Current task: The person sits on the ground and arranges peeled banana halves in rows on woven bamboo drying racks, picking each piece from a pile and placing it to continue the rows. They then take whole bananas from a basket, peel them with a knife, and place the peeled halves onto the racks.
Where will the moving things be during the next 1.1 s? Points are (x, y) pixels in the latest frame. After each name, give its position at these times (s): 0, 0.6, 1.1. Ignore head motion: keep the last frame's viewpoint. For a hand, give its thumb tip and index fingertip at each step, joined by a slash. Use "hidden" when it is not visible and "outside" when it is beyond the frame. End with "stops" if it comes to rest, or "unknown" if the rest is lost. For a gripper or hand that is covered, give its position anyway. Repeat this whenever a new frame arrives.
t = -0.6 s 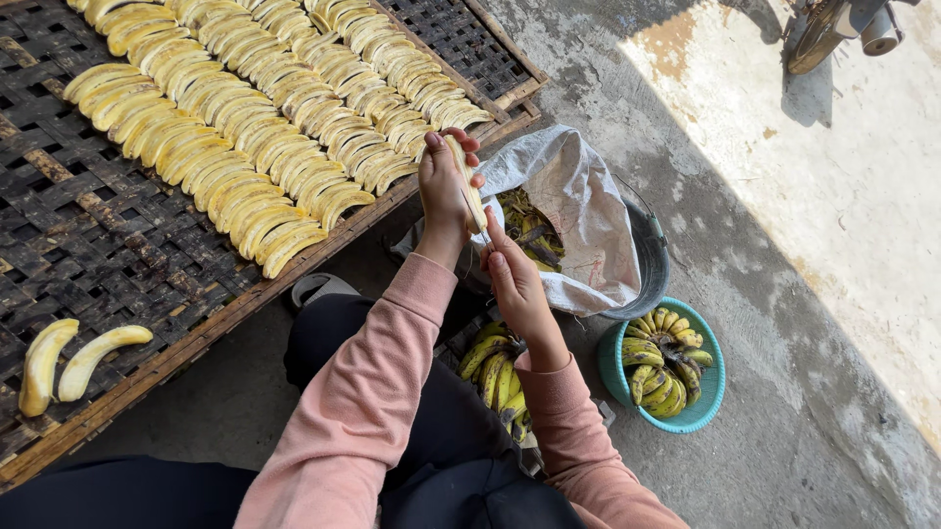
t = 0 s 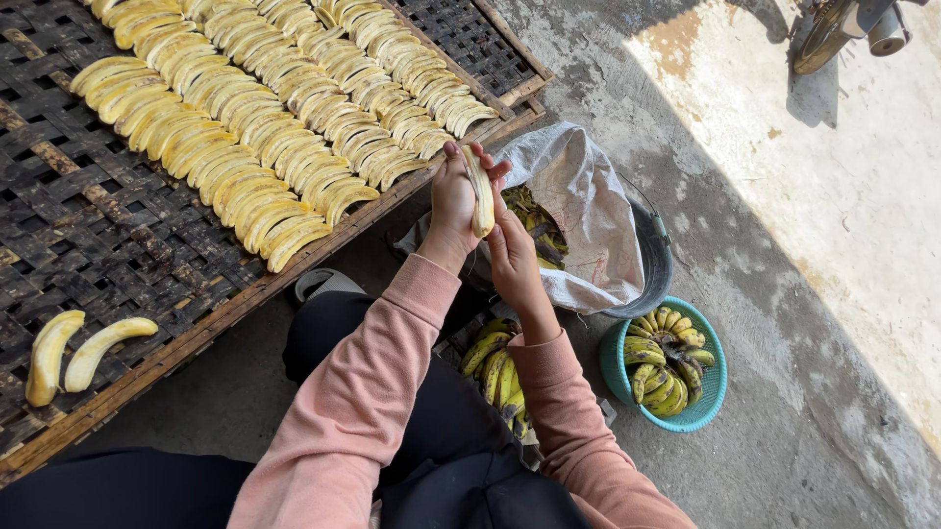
peeled banana: (479, 191) (462, 201) (34, 235)
left hand: (445, 144)/(475, 153) (471, 171)/(482, 167) (38, 253)/outside
right hand: (491, 225)/(491, 188) (480, 213)/(492, 163) (593, 291)/(626, 258)

